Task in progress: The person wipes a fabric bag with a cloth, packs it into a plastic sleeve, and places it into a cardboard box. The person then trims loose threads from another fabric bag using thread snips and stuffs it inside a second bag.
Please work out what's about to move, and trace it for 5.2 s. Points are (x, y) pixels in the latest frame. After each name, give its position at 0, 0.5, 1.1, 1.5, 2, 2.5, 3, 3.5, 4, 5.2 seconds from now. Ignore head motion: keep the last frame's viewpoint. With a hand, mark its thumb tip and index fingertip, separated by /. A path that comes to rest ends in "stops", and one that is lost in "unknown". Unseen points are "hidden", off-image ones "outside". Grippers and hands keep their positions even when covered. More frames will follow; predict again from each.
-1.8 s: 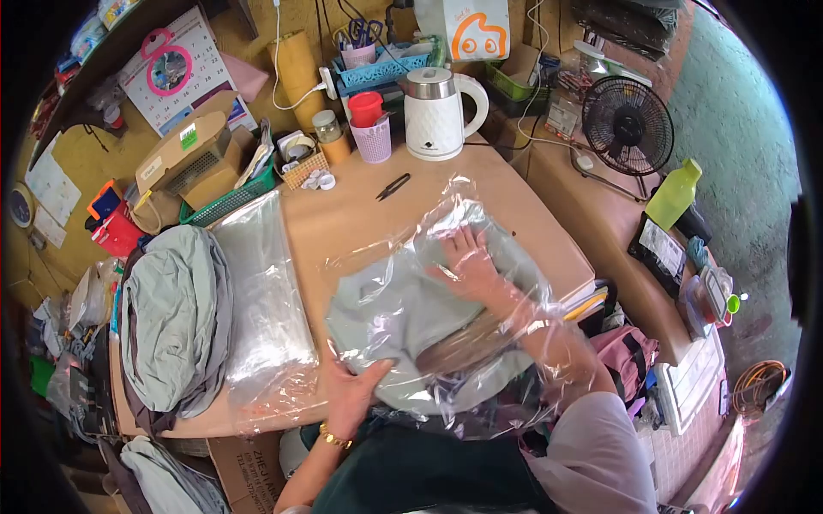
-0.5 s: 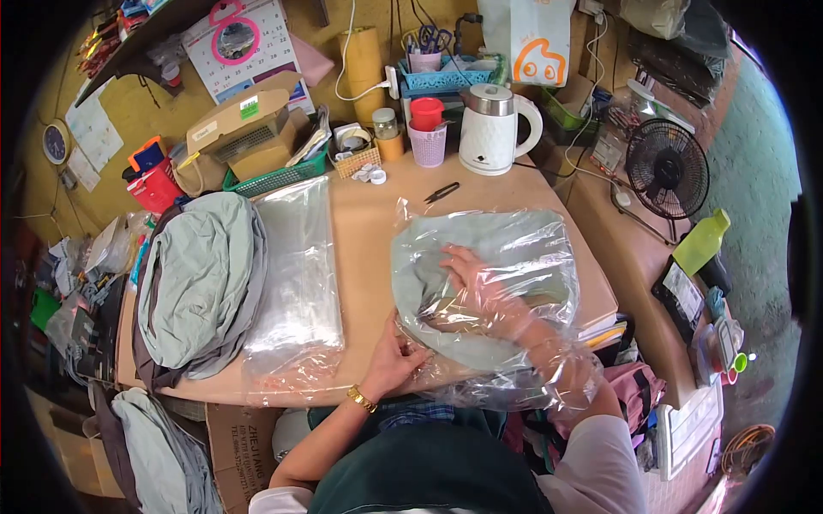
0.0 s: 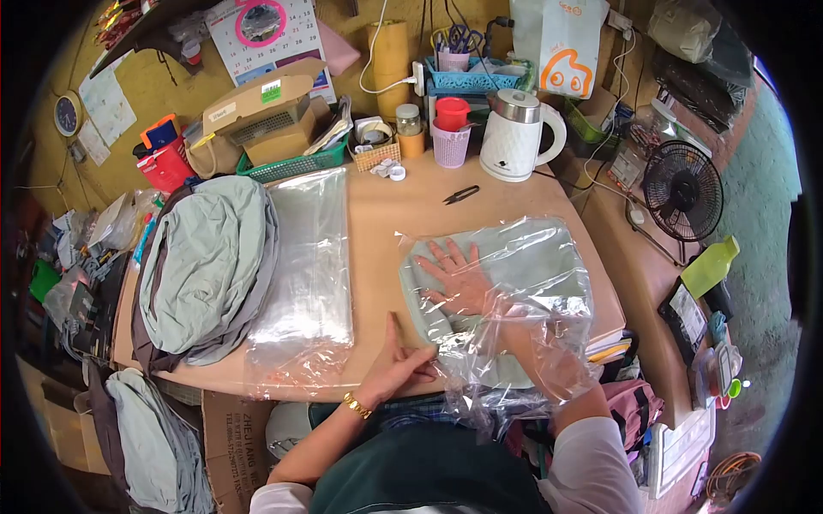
pale green fabric shoulder bag: (495, 289) (485, 302) (471, 323) (470, 322) (416, 310) (340, 323) (320, 274) (353, 311) (353, 290) (320, 303)
clear plastic sleeve: (502, 315) (494, 327) (495, 333) (498, 335) (454, 331) (399, 318) (393, 248) (429, 284) (424, 288) (352, 208)
left hand: (433, 356)/(388, 320) (442, 396)/(432, 354) (408, 370)/(406, 350) (391, 334)/(395, 327) (349, 302)/(358, 303) (277, 379)/(284, 374) (263, 353)/(266, 349) (306, 329)/(282, 296) (383, 320)/(355, 288) (344, 327)/(348, 308)
right hand: (430, 291)/(430, 256) (406, 304)/(406, 265) (470, 273)/(486, 241) (459, 266)/(469, 231) (622, 346)/(544, 281) (542, 288)/(531, 282) (531, 210)/(525, 198) (553, 284)/(555, 252) (506, 251)/(545, 234) outside

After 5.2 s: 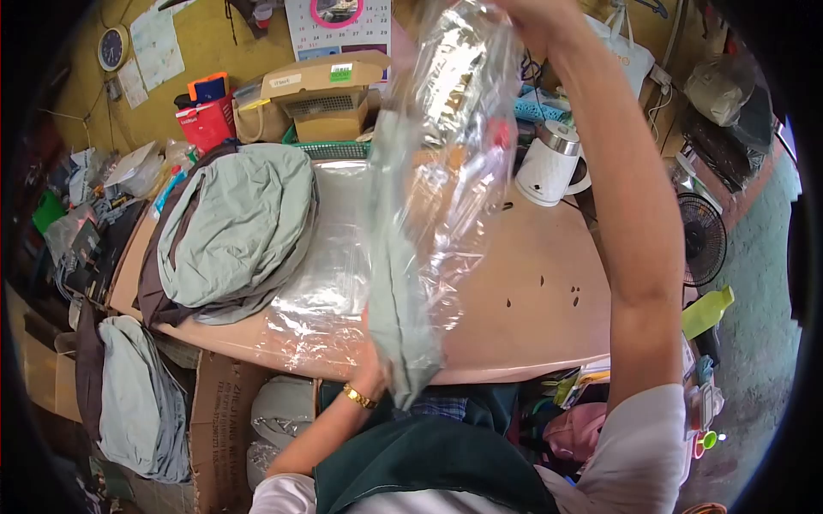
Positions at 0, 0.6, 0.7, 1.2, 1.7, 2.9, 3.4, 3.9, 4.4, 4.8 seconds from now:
pale green fabric shoulder bag: (396, 270) (360, 301) (376, 292) (376, 292) (399, 293) (395, 299) (398, 301) (376, 280) (371, 289) (361, 296)
clear plastic sleeve: (437, 193) (425, 307) (425, 306) (464, 326) (450, 251) (431, 260) (451, 288) (424, 310) (410, 307) (398, 308)
left hand: (386, 305)/(388, 290) (322, 288)/(312, 258) (354, 270)/(344, 239) (530, 280)/(528, 213) (378, 151)/(372, 134) (309, 153)/(289, 136) (406, 169)/(408, 119) (458, 278)/(503, 226) (461, 312)/(475, 300) (449, 292)/(462, 280)
right hand: outside (554, 301)/(553, 299) (546, 306)/(549, 305) (556, 241)/(550, 244) (578, 260)/(576, 254) (605, 240)/(607, 242) (603, 219)/(600, 217) (506, 227)/(507, 233) (477, 254)/(483, 240) (475, 252)/(457, 246)

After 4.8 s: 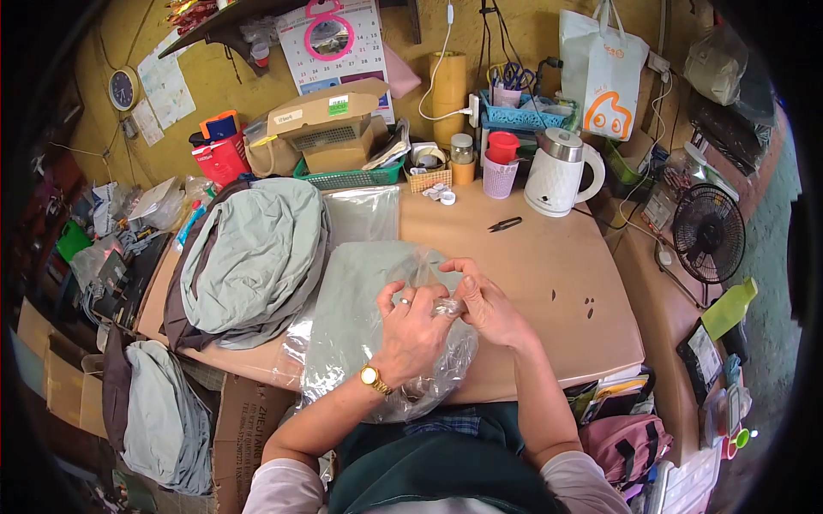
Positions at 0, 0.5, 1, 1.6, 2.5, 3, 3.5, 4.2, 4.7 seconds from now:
left hand: (443, 314)/(455, 303) (447, 319)/(456, 314) (463, 312)/(472, 308) (448, 299)/(445, 298) (434, 304)/(436, 298) (437, 301)/(427, 277) (431, 314)/(446, 303) (453, 314)/(442, 314) (447, 313)/(436, 309)
right hand: (460, 275)/(451, 269) (495, 273)/(439, 270) (497, 267)/(444, 260) (476, 275)/(487, 242) (456, 309)/(454, 301) (486, 319)/(487, 316) (466, 278)/(469, 271) (486, 268)/(486, 257) (468, 309)/(466, 293)

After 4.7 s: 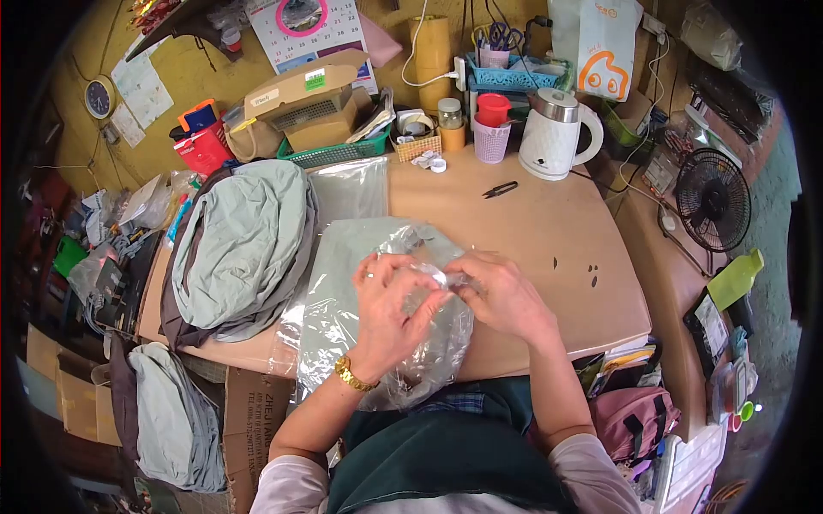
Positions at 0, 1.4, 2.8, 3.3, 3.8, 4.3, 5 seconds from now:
pale green fabric shoulder bag: (350, 306) (376, 321) (365, 300) (362, 305) (362, 305) (361, 305) (344, 307)
clear plastic sleeve: (386, 315) (418, 309) (398, 320) (391, 317) (391, 317) (392, 317) (376, 319)
left hand: (438, 292)/(426, 289) (329, 284)/(341, 270) (459, 289)/(485, 266) (449, 293)/(464, 282) (459, 302)/(465, 301) (464, 291)/(461, 285) (445, 306)/(433, 297)
right hand: (462, 286)/(459, 269) (605, 235)/(609, 236) (503, 235)/(507, 233) (462, 259)/(470, 242) (491, 269)/(454, 265) (485, 259)/(497, 231) (444, 301)/(450, 299)

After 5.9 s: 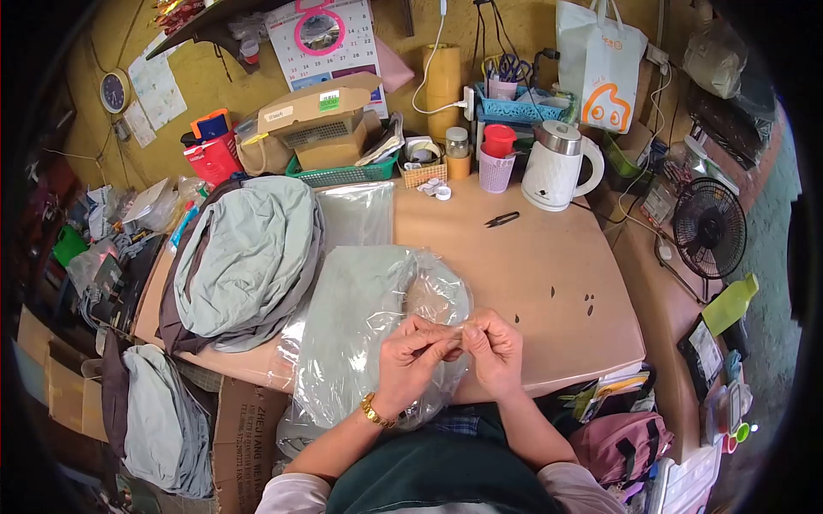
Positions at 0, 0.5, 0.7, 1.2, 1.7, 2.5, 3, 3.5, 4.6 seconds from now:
pale green fabric shoulder bag: (360, 328) (360, 326) (360, 330) (363, 329) (362, 330) (441, 246) (523, 307) (504, 309) (501, 307)
clear plastic sleeve: (383, 332) (383, 334) (383, 334) (383, 333) (386, 334) (416, 205) (486, 313) (462, 315) (460, 315)
left hand: (452, 342)/(455, 330) (445, 338)/(445, 337) (449, 350)/(453, 341) (448, 365)/(447, 346) (466, 362)/(470, 353) (306, 32)/(325, 13) (373, 297)/(371, 298) (364, 292)/(375, 296) (406, 328)/(416, 315)
right hand: (463, 329)/(467, 336) (462, 353)/(464, 348) (454, 347)/(465, 352) (466, 355)/(467, 349) (481, 344)/(473, 354) (502, 306)/(462, 299) (553, 268)/(556, 255) (515, 254)/(518, 254) (519, 251)/(522, 252)

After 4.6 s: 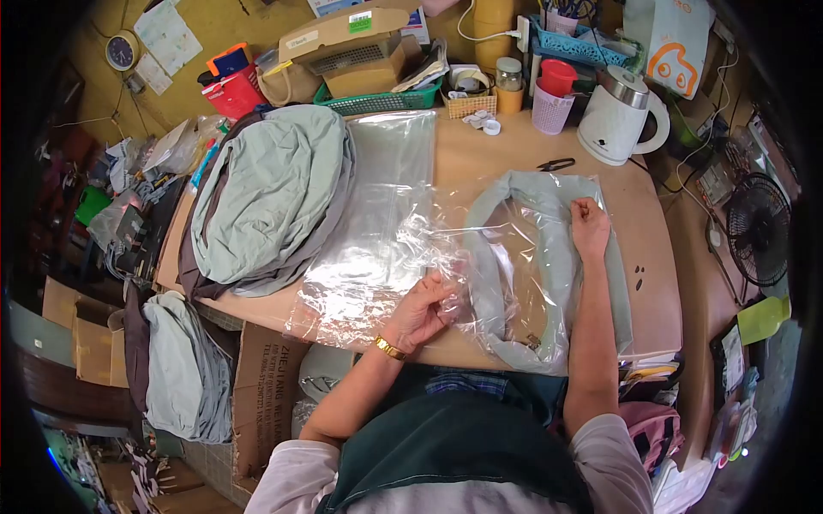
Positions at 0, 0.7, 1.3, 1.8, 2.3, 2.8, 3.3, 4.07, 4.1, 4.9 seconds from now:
pale green fabric shoulder bag: (550, 267) (550, 267) (533, 265) (530, 264) (530, 266) (544, 280) (489, 302) (312, 382) stops
clear plastic sleeve: (504, 270) (497, 270) (476, 269) (462, 264) (473, 273) (481, 284) (452, 306) (306, 402) (308, 401) (316, 399)
left hand: (443, 282)/(456, 268) (310, 270)/(302, 260) (383, 223)/(371, 229) (310, 207)/(294, 203) (384, 257)/(349, 226) (339, 294)/(317, 271) (312, 316)/(309, 292) (298, 450)/(292, 449) (303, 448)/(294, 448) (271, 264)/(242, 236)
right hand: (574, 204)/(576, 205) (567, 198)/(574, 201) (538, 220)/(548, 194) (540, 220)/(549, 195) (542, 222)/(547, 198) (601, 295)/(626, 275) (556, 291)/(551, 275) (305, 360)/(297, 357) (305, 358)/(300, 355) (545, 183)/(543, 168)

